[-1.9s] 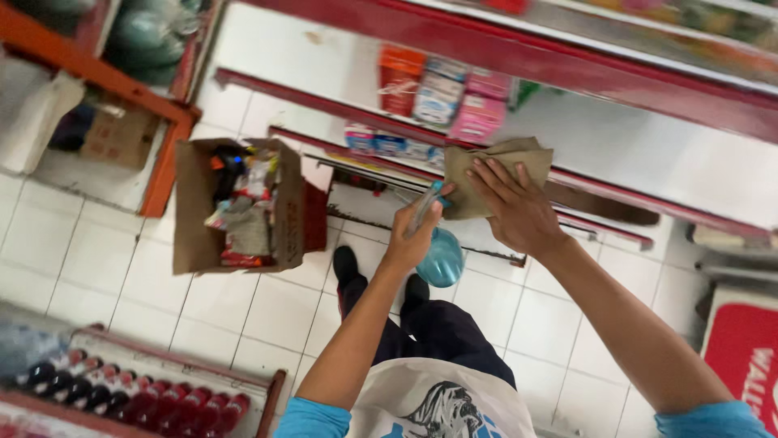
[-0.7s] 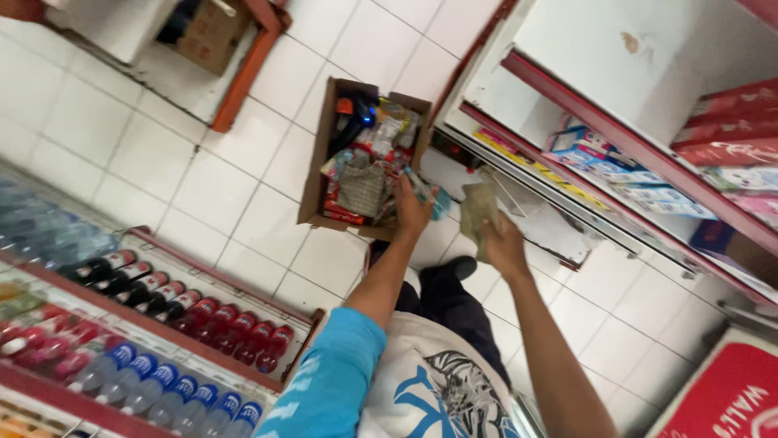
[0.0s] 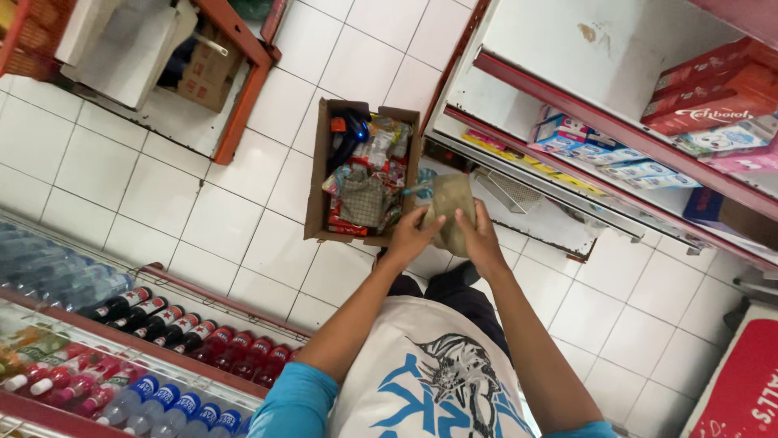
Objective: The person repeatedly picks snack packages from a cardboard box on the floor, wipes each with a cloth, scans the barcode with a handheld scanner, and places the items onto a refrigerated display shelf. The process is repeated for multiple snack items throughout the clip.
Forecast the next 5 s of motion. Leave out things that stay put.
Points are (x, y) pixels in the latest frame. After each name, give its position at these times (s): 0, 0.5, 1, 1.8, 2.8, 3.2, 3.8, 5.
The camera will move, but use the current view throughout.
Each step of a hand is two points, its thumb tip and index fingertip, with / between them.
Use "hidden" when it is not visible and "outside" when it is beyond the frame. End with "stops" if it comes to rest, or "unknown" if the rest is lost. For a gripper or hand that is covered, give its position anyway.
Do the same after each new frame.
plain tan cloth: (452, 209) (453, 201) (409, 189) stops
checkered cloth: (363, 201) (363, 201) (362, 199) (380, 196) (424, 178) (389, 169) (478, 179) (445, 211)
green and yellow mini jelly bag: hidden hidden hidden (367, 139) (361, 172) (358, 195) (436, 179) (376, 212)
left hand: (442, 219)/(438, 208) (447, 209)/(438, 209) (373, 217)/(367, 210) (376, 201)/(375, 197) (354, 182)/(353, 184) (362, 219)/(356, 218) (388, 203)/(383, 188) (359, 203)/(367, 193)
right hand: (459, 210)/(459, 200) (466, 213)/(469, 199) (413, 233)/(418, 214) (374, 216)/(378, 180) (426, 180)/(435, 161) (369, 209)/(371, 161) (448, 194)/(472, 161) (471, 223)/(471, 203)

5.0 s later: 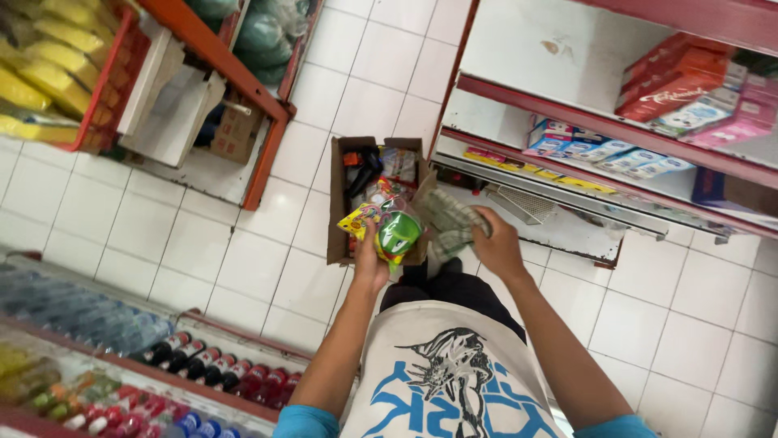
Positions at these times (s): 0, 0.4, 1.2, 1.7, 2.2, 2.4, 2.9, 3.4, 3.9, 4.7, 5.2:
checkered cloth: (450, 221) (432, 183) (434, 193) stops
green and yellow mini jelly bag: (385, 227) (373, 243) (337, 208) (329, 188) (319, 182) (323, 180) (355, 207) (344, 196) (341, 164) (371, 162) (432, 159)
black barcode scanner: (363, 172) (363, 172) (363, 172) (369, 164) (378, 185) (373, 184) (399, 152) (421, 174) (365, 212) (382, 216) (510, 164)
left hand: (369, 220)/(376, 213) (355, 247)/(362, 241) (329, 205)/(337, 209) (323, 185)/(332, 191) (319, 188)/(323, 186) (321, 206)/(320, 174) (320, 187)/(317, 159) (321, 194)/(324, 151) (328, 190)/(322, 149) (350, 190)/(350, 149) (408, 174)/(417, 132)
right hand: (473, 227)/(471, 209) (427, 221)/(430, 193) (374, 196)/(378, 183) (362, 189)/(360, 174) (373, 200)/(388, 192) (364, 200)/(379, 188) (384, 204)/(401, 179) (401, 202)/(417, 185) (353, 233)/(355, 232) (370, 236)/(375, 228) (470, 201)/(498, 176)

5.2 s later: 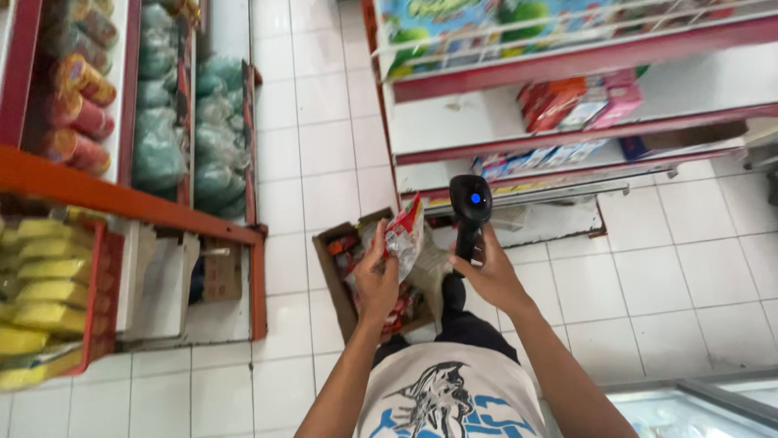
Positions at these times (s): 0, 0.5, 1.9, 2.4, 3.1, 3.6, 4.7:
green and yellow mini jelly bag: (405, 236) (452, 189) (514, 141) outside outside outside hidden
black barcode scanner: (469, 212) (495, 133) hidden (496, 121) stops
left hand: (391, 256)/(382, 220) (438, 211)/(427, 175) (490, 197)/(487, 161) (565, 46)/outside (669, 6)/outside (660, 18)/outside (398, 273)/(397, 268)
right hand: (453, 256)/(465, 224) (494, 169)/(510, 146) (561, 172)/(568, 126) (660, 55)/(700, 26) outside outside (415, 251)/(410, 254)

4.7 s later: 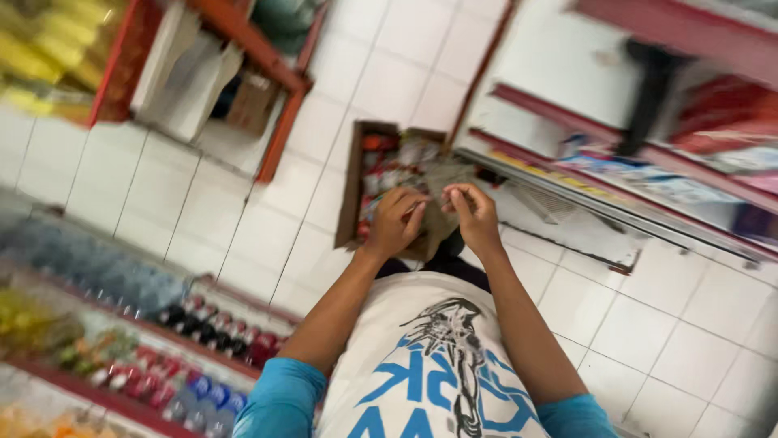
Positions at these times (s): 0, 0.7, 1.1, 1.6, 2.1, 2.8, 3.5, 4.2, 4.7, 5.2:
checkered cloth: (442, 195) (442, 195) (442, 195) (442, 195) (442, 195) (442, 195) (445, 176) (423, 200) (422, 229) (444, 226)
light blue pudding bag: hidden (385, 208) (386, 206) (383, 208) (378, 226) (398, 213) (385, 192) (365, 188) (388, 198) (402, 224)
left hand: (422, 206)/(424, 200) (356, 233)/(361, 217) (350, 233)/(353, 211) (365, 218)/(361, 200) (361, 195)/(361, 194) (391, 216)/(395, 204) (380, 198)/(375, 182) (342, 194)/(345, 165) (370, 199)/(366, 175) (390, 222)/(384, 195)
right hand: (451, 193)/(443, 193) (389, 225)/(393, 222) (381, 217)/(381, 219) (403, 210)/(402, 209) (406, 211)/(408, 212) (429, 223)/(434, 219) (435, 204)/(432, 190) (438, 202)/(432, 192) (437, 233)/(438, 226) (420, 254)/(431, 243)

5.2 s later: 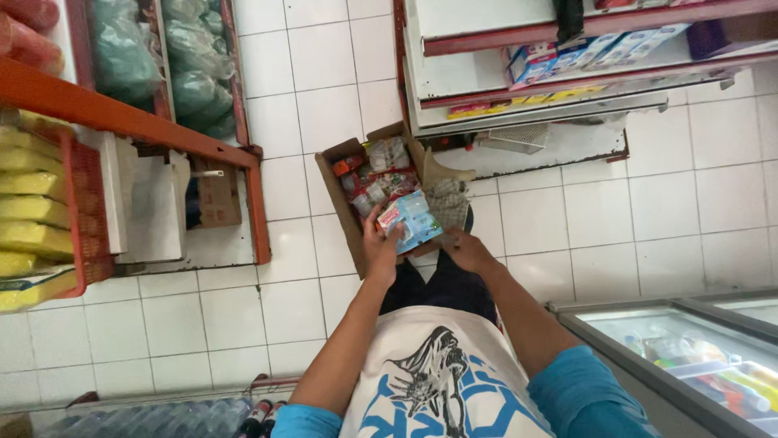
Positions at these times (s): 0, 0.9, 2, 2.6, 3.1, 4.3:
black barcode scanner: (569, 18) (569, 18) (555, 47) (491, 94) (458, 157) (478, 155)
light blue pudding bag: (410, 221) (496, 114) (448, 91) (417, 130) (381, 111) (405, 98)
left hand: (399, 226)/(379, 206) (484, 127)/(476, 96) (455, 115)/(420, 77) (428, 181)/(415, 145) (409, 163)/(380, 114) (427, 154)/(398, 99)
right hand: (441, 241)/(444, 226) (546, 110)/(543, 101) (514, 94)/(519, 80) (459, 121)/(466, 105) (455, 188)/(463, 184) (472, 186)/(473, 168)

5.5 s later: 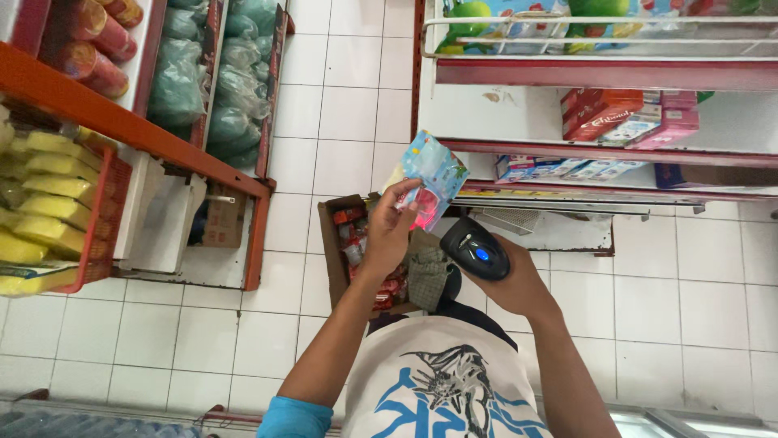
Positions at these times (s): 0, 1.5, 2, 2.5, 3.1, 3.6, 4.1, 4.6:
black barcode scanner: (474, 249) (661, 167) (690, 53) (697, 36) (765, 199) outside outside outside
light blue pudding bag: (425, 180) (565, 102) outside outside outside stops
left hand: (417, 203)/(418, 182) (540, 130)/(552, 93) (625, 1)/outside (642, 18)/outside (709, 167)/(695, 165) outside outside outside
right hand: (463, 268)/(469, 242) (595, 149)/(632, 129) (649, 89)/(742, 13) (653, 82)/(725, 6) (714, 192)/(735, 182) outside outside outside

